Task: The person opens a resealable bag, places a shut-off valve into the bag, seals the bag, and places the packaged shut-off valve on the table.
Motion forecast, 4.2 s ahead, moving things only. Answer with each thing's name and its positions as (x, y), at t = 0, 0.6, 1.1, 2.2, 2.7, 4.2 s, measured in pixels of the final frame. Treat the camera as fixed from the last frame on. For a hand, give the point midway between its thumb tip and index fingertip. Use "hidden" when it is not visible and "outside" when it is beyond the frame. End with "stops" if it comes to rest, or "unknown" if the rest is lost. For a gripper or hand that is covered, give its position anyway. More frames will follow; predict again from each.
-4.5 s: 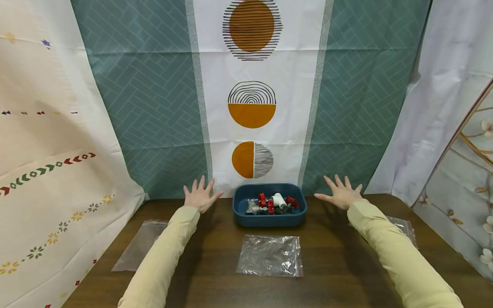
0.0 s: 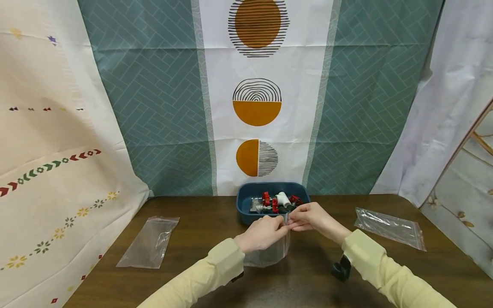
clear resealable plastic bag: (267, 245) (264, 243) (266, 239) (273, 234) (280, 223) (285, 235)
left hand: (284, 231) (280, 228) (276, 222) (274, 223) (273, 216) (268, 219)
right hand: (288, 217) (283, 215) (280, 219) (281, 201) (279, 196) (274, 204)

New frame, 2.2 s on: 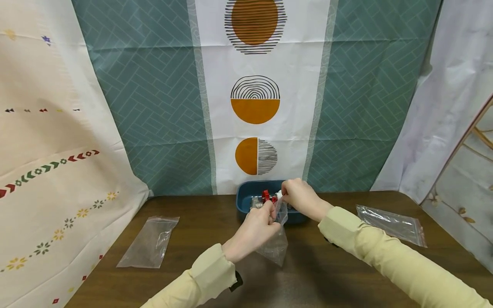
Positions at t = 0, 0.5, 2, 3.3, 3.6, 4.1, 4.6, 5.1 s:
clear resealable plastic bag: (272, 233) (279, 222) (284, 234) (273, 239) stops
left hand: (273, 222) (272, 215) (267, 218) (255, 223) (255, 224) (256, 225) (254, 226) (253, 227)
right hand: (281, 200) (278, 194) (273, 203) (290, 193) (293, 198) (292, 199) (291, 197) (288, 195)

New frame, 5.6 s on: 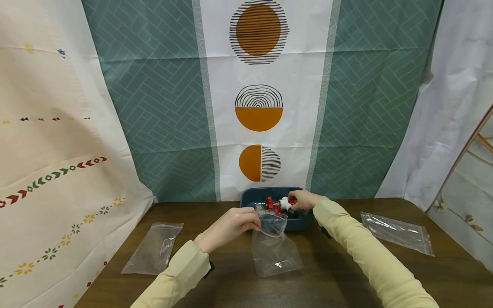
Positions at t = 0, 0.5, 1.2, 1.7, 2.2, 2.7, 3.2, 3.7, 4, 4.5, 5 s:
black shut-off valve with red handwheel: (293, 209) (291, 201) (295, 186) (294, 183) (288, 193) (282, 202) (284, 207) (282, 212) (281, 214) stops
left hand: (257, 231) (257, 230) (260, 228) (261, 228) (262, 227) stops
right hand: (288, 205) (290, 197) (295, 181) (297, 174) (291, 183) (286, 192) (284, 199) (279, 203) (277, 206) (278, 204) (278, 211)

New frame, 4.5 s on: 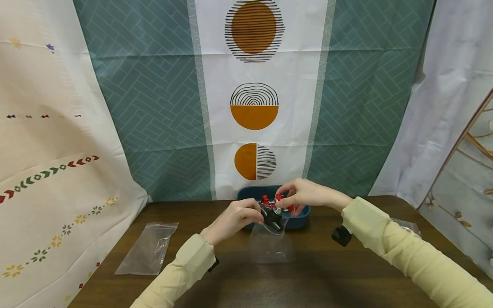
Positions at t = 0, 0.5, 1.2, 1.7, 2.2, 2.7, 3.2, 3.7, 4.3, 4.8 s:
clear resealable plastic bag: (271, 239) (274, 237) (275, 238) (268, 245) (263, 247) (259, 246) (257, 245) (262, 242) (270, 237) (274, 233)
black shut-off valve with red handwheel: (275, 213) (275, 215) (278, 220) (275, 234) (270, 242) (267, 244) (265, 245) (269, 241) (270, 243) (274, 243)
right hand: (274, 203) (274, 210) (270, 219) (271, 230) (270, 240) (267, 238) (275, 225) (283, 225) (288, 217) (291, 211)

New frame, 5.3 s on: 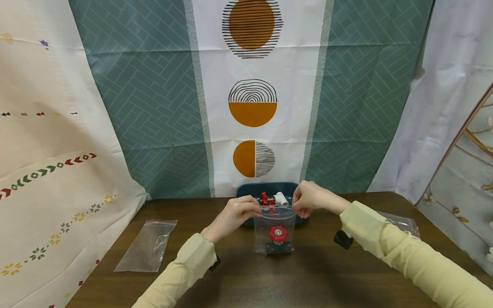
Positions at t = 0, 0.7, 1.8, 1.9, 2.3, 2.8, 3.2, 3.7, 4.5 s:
right hand: (292, 210) (292, 211) (294, 211) (294, 209) (287, 203) (266, 210) (261, 218) stops

